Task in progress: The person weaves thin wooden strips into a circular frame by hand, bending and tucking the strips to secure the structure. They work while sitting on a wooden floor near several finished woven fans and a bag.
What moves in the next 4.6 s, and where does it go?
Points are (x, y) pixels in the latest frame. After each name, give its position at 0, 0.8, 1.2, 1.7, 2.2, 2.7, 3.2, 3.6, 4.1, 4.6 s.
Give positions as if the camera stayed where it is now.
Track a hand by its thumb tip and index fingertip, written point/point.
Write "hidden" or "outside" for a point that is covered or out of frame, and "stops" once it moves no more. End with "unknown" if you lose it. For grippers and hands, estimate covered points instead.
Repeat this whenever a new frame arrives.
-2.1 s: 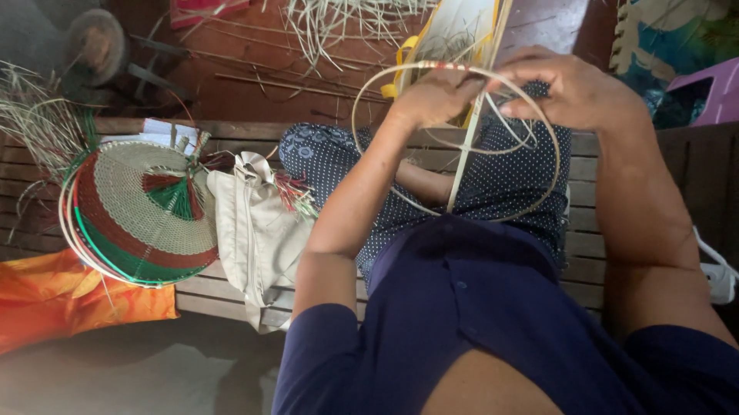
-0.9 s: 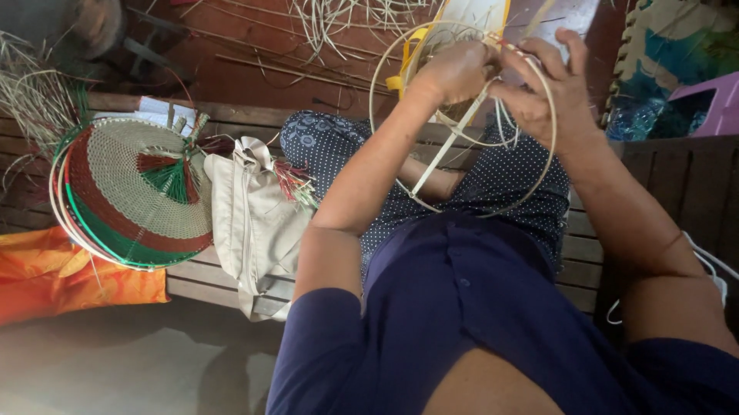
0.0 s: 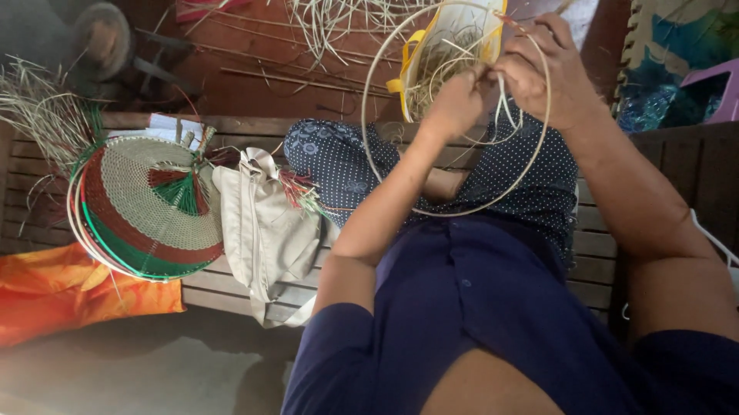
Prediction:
bamboo hoop fan frame with pale stick: (457, 110) (418, 105) (363, 108) (366, 125) (342, 117) (342, 119) (333, 108) (334, 110) (332, 111) (343, 116)
left hand: (477, 91)/(498, 71) (479, 92)/(480, 89) (414, 99)/(409, 118) (413, 123)/(419, 118) (405, 104)/(405, 101) (416, 149)/(414, 143) (401, 95)/(392, 108) (416, 136)/(403, 125) (405, 106)/(385, 120) (431, 148)/(404, 137)
right hand: (485, 61)/(504, 67) (521, 35)/(515, 56) outside/(615, 15) (421, 113)/(421, 106) (435, 132)/(430, 136) (436, 129)/(425, 121) (427, 120)/(419, 120) (448, 114)/(437, 107) (430, 116)/(426, 120) (449, 135)/(446, 142)

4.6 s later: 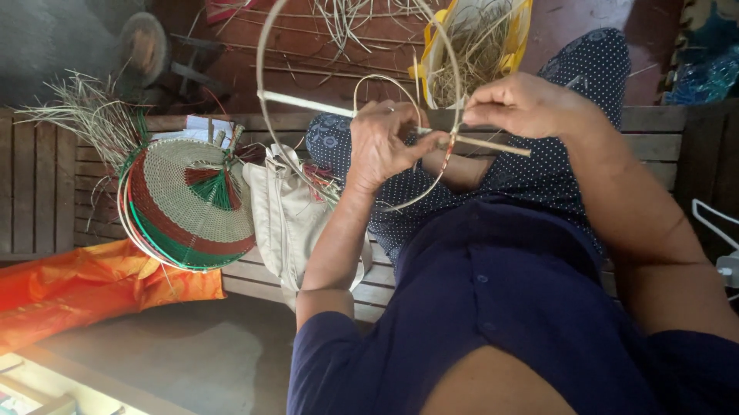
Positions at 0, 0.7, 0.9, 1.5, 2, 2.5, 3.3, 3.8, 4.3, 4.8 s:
bamboo hoop fan frame with pale stick: (358, 110) (351, 109) (343, 112) (381, 121) (398, 109) (409, 145) (406, 148) (411, 142) stops
left hand: (448, 138)/(421, 127) (431, 99)/(411, 109) (434, 109)/(414, 113) (442, 131)/(429, 131) (449, 96)/(455, 92) (412, 116)/(417, 101) (407, 78)/(405, 63) (417, 58)/(418, 44) stops
right hand: (469, 122)/(467, 130) (441, 116)/(438, 117) (453, 117)/(469, 135) (450, 117)/(448, 109) (488, 84)/(481, 74) (493, 84)/(481, 83) (475, 78)/(475, 98) (482, 67)/(474, 82) (494, 53)/(475, 82) (473, 88)/(470, 85)

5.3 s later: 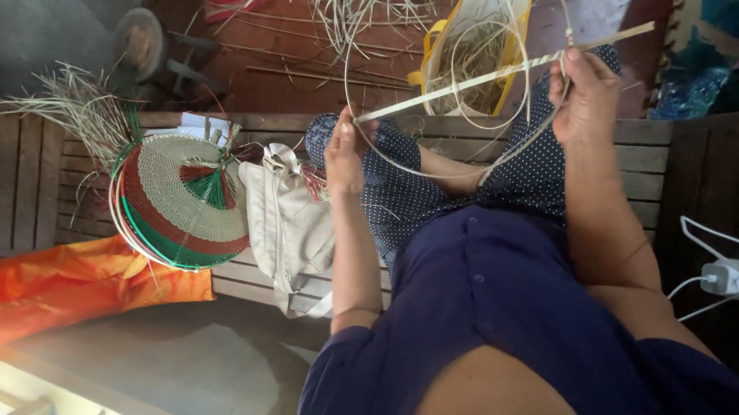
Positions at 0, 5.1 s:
bamboo hoop fan frame with pale stick: (460, 85) (455, 106)
left hand: (347, 124)/(351, 107) (387, 235)/(383, 227)
right hand: (562, 53)/(564, 56) (564, 77)/(562, 78)

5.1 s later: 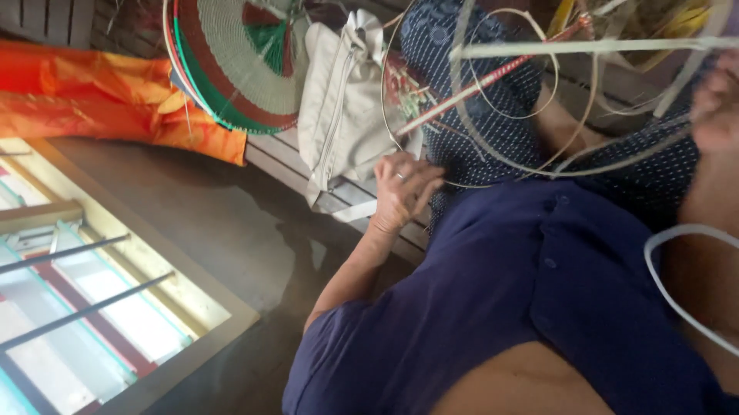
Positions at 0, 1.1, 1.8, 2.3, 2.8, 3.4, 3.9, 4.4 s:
bamboo hoop fan frame with pale stick: (583, 48) (496, 93) (483, 97) (482, 94) (480, 95) (477, 98) (472, 98) (470, 101)
bamboo hoop fan frame with red-wrapped stick: (487, 81) (487, 94) (482, 92) (481, 90) (479, 91) (476, 94) (471, 95) (469, 98)
left hand: (442, 180)/(441, 170) (382, 134)/(389, 124) (377, 137)/(383, 133) (376, 138)/(383, 135) (377, 144)/(382, 140) (372, 145)/(379, 139) (373, 155)/(377, 150) (376, 158)/(381, 154)
right hand: outside (609, 51)/(608, 62) (586, 58)/(589, 60) (582, 59)/(592, 57) (578, 52)/(587, 51) (587, 67)/(606, 64) (578, 53)/(592, 50) (564, 47)/(575, 41)

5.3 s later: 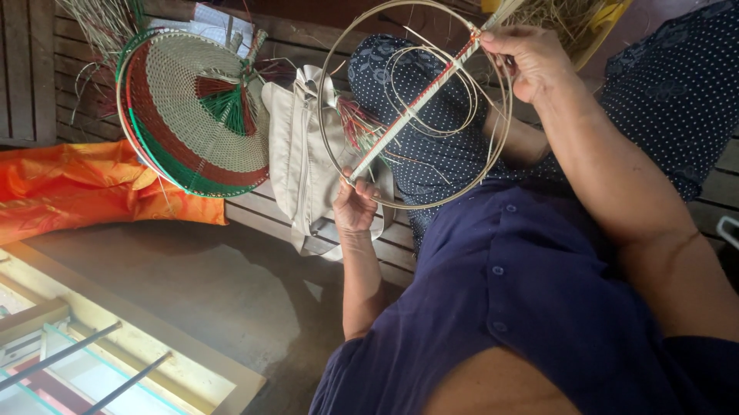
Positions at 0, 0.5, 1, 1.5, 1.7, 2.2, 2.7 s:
bamboo hoop fan frame with pale stick: (416, 106) (414, 108) (415, 110) (413, 109) (413, 110) (400, 110) (402, 113)
bamboo hoop fan frame with red-wrapped stick: (413, 104) (411, 106) (413, 108) (411, 107) (411, 108) (397, 108) (400, 111)
left hand: (345, 180)/(348, 174) (345, 184)/(348, 179) (348, 184)/(347, 177) (339, 183)/(338, 161) (337, 182)/(337, 159) (328, 181)/(321, 158) (332, 181)/(329, 160)

